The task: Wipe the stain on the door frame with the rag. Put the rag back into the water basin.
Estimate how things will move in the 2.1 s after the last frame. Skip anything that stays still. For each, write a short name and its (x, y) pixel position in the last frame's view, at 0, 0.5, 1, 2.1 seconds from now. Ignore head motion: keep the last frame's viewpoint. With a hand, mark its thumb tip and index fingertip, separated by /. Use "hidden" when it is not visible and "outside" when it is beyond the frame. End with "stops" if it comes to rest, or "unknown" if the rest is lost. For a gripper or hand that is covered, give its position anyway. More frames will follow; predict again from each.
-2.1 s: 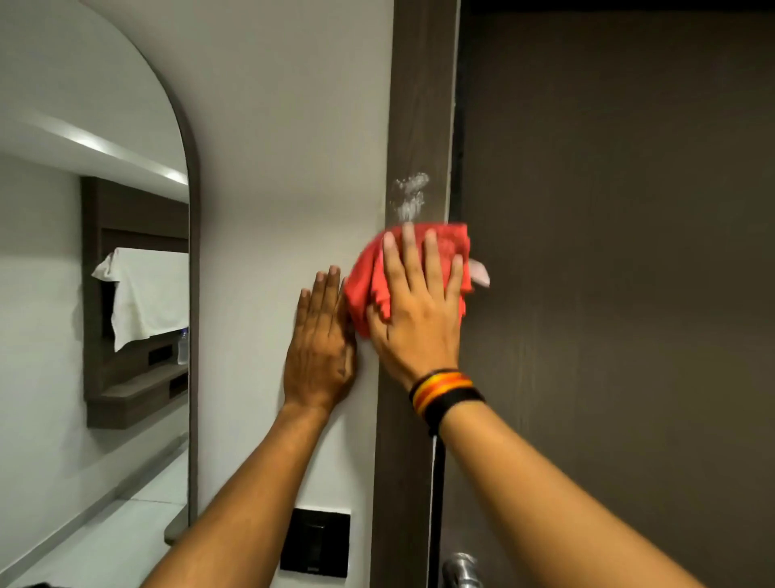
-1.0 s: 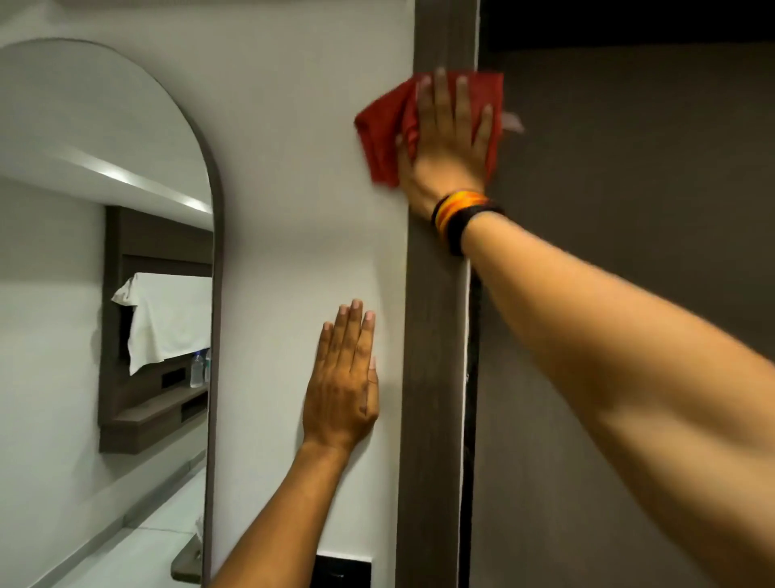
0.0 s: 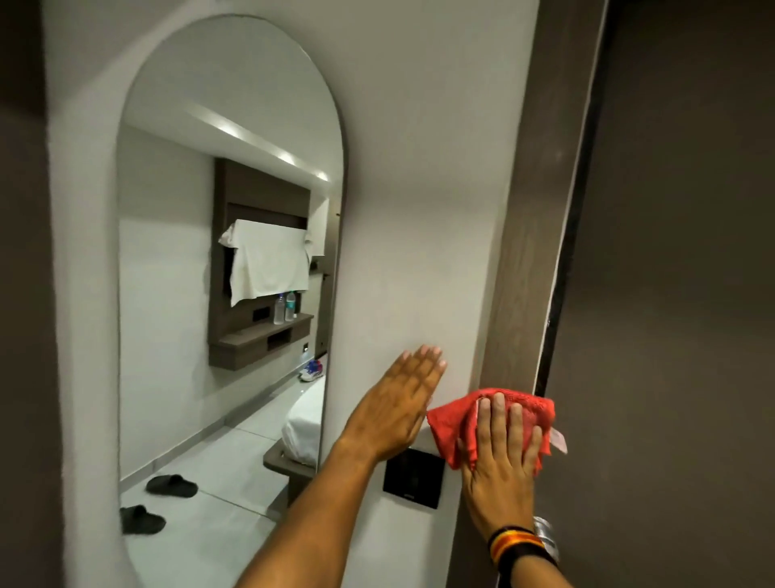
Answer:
red cloth rag: (493, 427) (579, 487) outside hidden
left hand: (422, 399)/(438, 356) (579, 447)/(575, 391) outside unknown
right hand: (466, 457)/(484, 407) (596, 472)/(578, 429) outside unknown

